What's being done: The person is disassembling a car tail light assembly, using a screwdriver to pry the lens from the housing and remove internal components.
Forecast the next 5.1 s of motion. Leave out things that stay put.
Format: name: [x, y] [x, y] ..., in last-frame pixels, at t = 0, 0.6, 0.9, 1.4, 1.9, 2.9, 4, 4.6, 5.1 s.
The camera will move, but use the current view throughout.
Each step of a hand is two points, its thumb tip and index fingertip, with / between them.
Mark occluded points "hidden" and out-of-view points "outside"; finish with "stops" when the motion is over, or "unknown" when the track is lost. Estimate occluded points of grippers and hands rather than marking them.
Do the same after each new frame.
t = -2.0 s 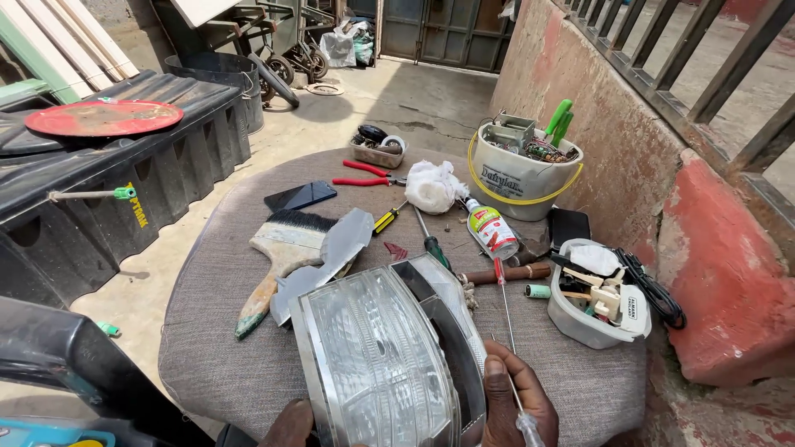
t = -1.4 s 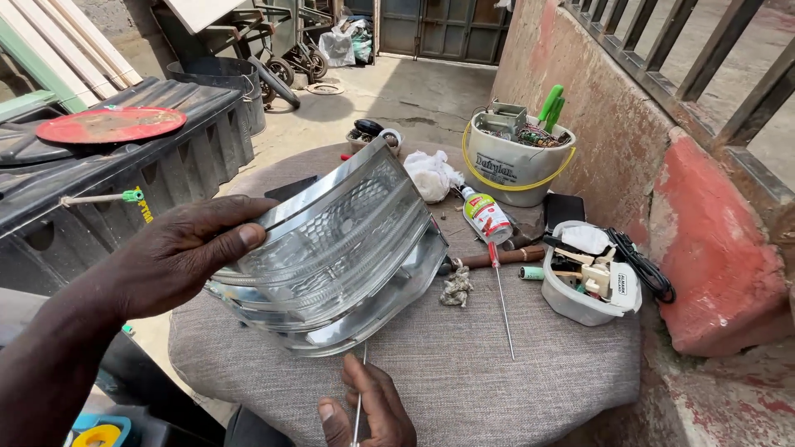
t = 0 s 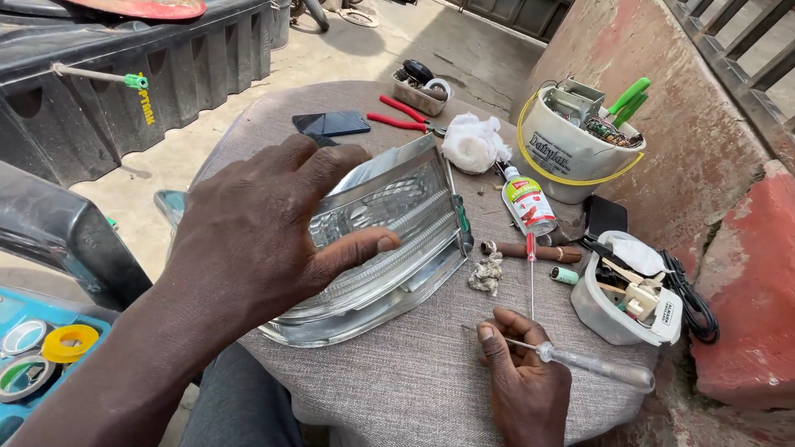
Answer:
clear tail light lens assembly: [354, 248] [342, 238] [342, 235] [337, 240] [338, 247] [343, 244] [357, 251] stops
clear-handled screwdriver: [559, 355] [472, 372] [400, 341] [412, 368] [451, 365] [406, 377] [424, 360] [435, 344] [433, 343]
left hand: [395, 238]/[366, 152] [384, 215]/[357, 149] [382, 211]/[354, 150] [384, 216]/[356, 149] [391, 235]/[357, 178] [390, 231]/[354, 172] [379, 233]/[346, 177] [375, 232]/[339, 186] [374, 233]/[340, 185]
right hand: [484, 330]/[494, 314] [460, 328]/[458, 304] [437, 389]/[388, 352] [420, 368]/[404, 366] [437, 361]/[464, 359] [394, 361]/[391, 341] [420, 352]/[410, 330] [430, 337]/[420, 323] [430, 336]/[420, 321]

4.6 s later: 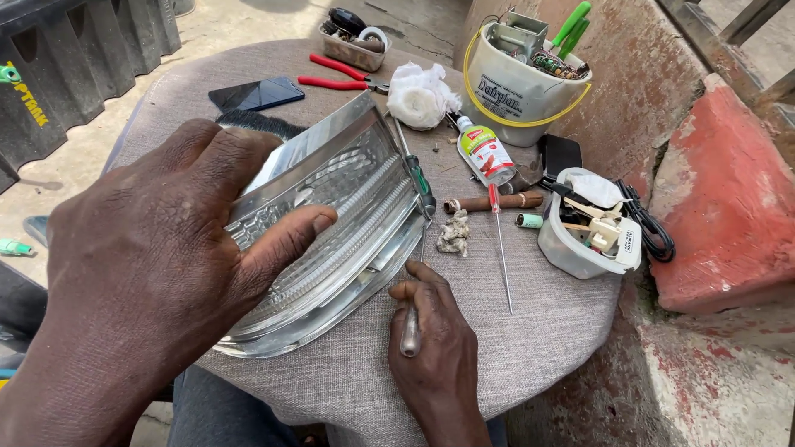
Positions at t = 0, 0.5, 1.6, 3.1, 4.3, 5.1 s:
clear-handled screwdriver: [412, 317] [410, 315] [389, 359] [389, 363] [393, 344] [399, 322]
right hand: [406, 310]/[393, 298] [406, 310]/[393, 296] [384, 354]/[371, 337] [389, 358]/[368, 339] [393, 340]/[379, 319] [399, 318]/[388, 301]

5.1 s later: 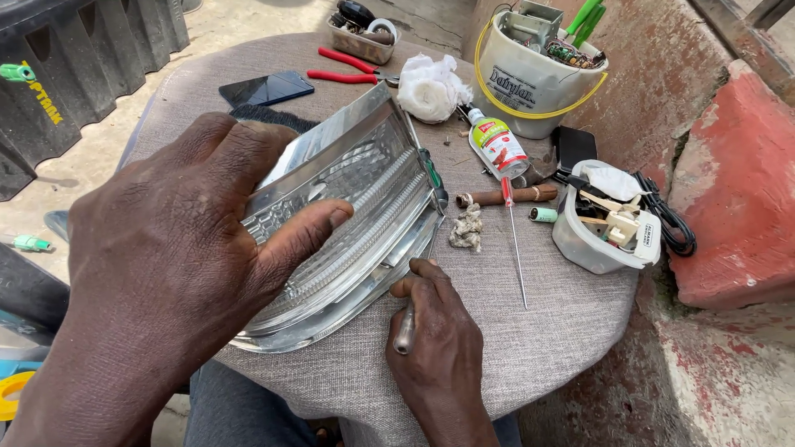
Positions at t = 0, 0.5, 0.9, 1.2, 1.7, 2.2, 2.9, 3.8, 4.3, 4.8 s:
clear tail light lens assembly: [325, 230] [320, 227] [319, 227] [320, 229] [322, 229] [322, 224] [334, 220] [321, 225] [311, 233] [305, 235]
clear-handled screwdriver: [409, 317] [407, 311] [403, 315] [403, 317] [407, 310] [454, 284] [501, 167] [469, 195] [448, 247] [457, 263]
left hand: [338, 209]/[288, 158] [331, 204]/[279, 147] [330, 205]/[282, 150] [329, 208]/[278, 150] [332, 205]/[282, 154] [337, 203]/[281, 151] [339, 200]/[293, 140] [356, 200]/[298, 145] [358, 201]/[298, 140] [356, 201]/[294, 147]
right hand: [409, 312]/[398, 296] [408, 310]/[397, 293] [405, 310]/[395, 292] [403, 313]/[392, 295] [405, 311]/[396, 291] [438, 289]/[431, 259] [498, 149]/[503, 136] [462, 173]/[485, 151] [456, 220]/[486, 193] [471, 231]/[509, 203]

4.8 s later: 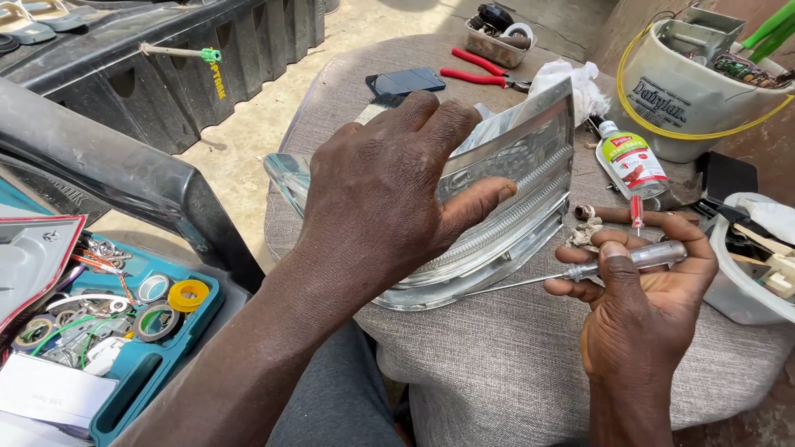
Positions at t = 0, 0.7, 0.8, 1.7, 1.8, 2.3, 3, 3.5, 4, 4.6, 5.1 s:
clear-handled screwdriver: [584, 269] [580, 279] [567, 281] [552, 299] [554, 310] [533, 332] [531, 338] [559, 341] [594, 262] [556, 270] [556, 270]
green-and-black-handled screwdriver: [555, 164] [555, 164] [555, 164] [555, 164] [555, 164] [555, 164] [555, 164] [555, 164] [555, 164] [563, 151] [589, 160]
left hand: [511, 186]/[467, 130] [511, 186]/[465, 132] [511, 191]/[464, 135] [506, 189]/[463, 130] [507, 185]/[464, 124] [505, 180]/[471, 114] [500, 173]/[458, 122] [490, 183]/[450, 139] [485, 186]/[447, 141] stops
right hand: [608, 240]/[659, 217] [622, 254]/[682, 240] [607, 255]/[665, 241] [582, 280]/[658, 256] [589, 303]/[646, 266] [575, 347]/[619, 332] [562, 352]/[598, 350] [600, 344]/[623, 314] [583, 217]/[614, 194] [544, 175]/[559, 192] [599, 183]/[588, 183]

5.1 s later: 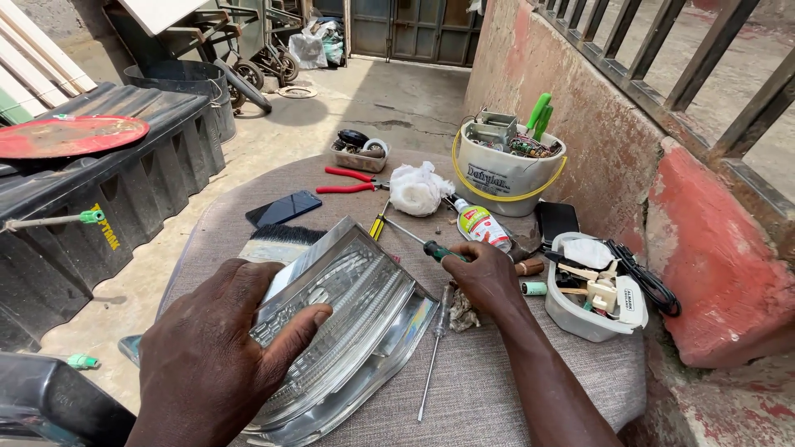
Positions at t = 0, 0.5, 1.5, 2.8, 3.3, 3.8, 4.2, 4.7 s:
clear tail light lens assembly: [317, 333] [316, 333] [308, 343] [317, 338] [310, 338] [298, 321] [296, 322] [279, 314]
green-and-black-handled screwdriver: [430, 247] [483, 200] [491, 239] [492, 242] [490, 246] [499, 251] [509, 283] [471, 371]
left hand: [320, 312]/[282, 279] [319, 312]/[282, 286] [319, 314]/[281, 289] [312, 314]/[275, 296] [312, 307]/[267, 292] [262, 281]/[217, 235] [234, 271]/[211, 241] outside/[406, 401]
right hand: [447, 261]/[445, 260] [519, 217]/[496, 229] [499, 227]/[478, 223] [488, 233]/[482, 222] [498, 234]/[479, 230] [504, 233]/[487, 243] [511, 262]/[498, 242] [489, 341]/[472, 322]

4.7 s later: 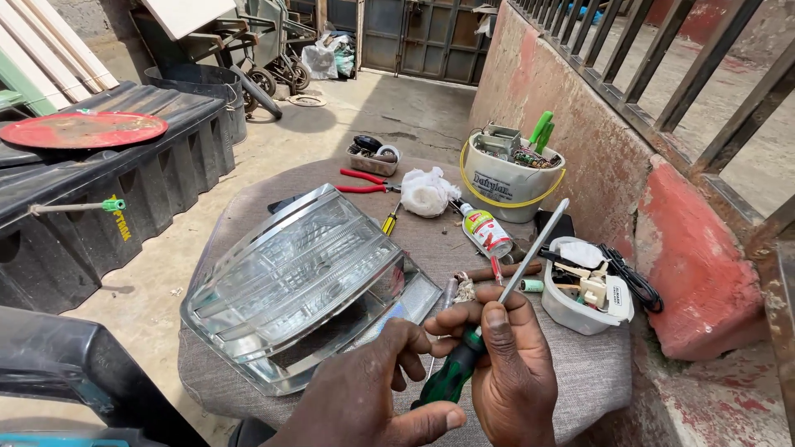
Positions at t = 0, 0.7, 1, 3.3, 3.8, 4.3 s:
green-and-black-handled screwdriver: [484, 325] [367, 422] outside hidden hidden [409, 435]
red-handled long screwdriver: [498, 273] [498, 273] [498, 273] [518, 312] [567, 329] [611, 395]
left hand: [455, 420]/[424, 361] outside/[337, 419] outside unknown
right hand: [497, 311]/[483, 297] [388, 387]/[390, 364] [345, 424]/[364, 339] [526, 323]/[526, 332] [601, 387]/[588, 374] outside

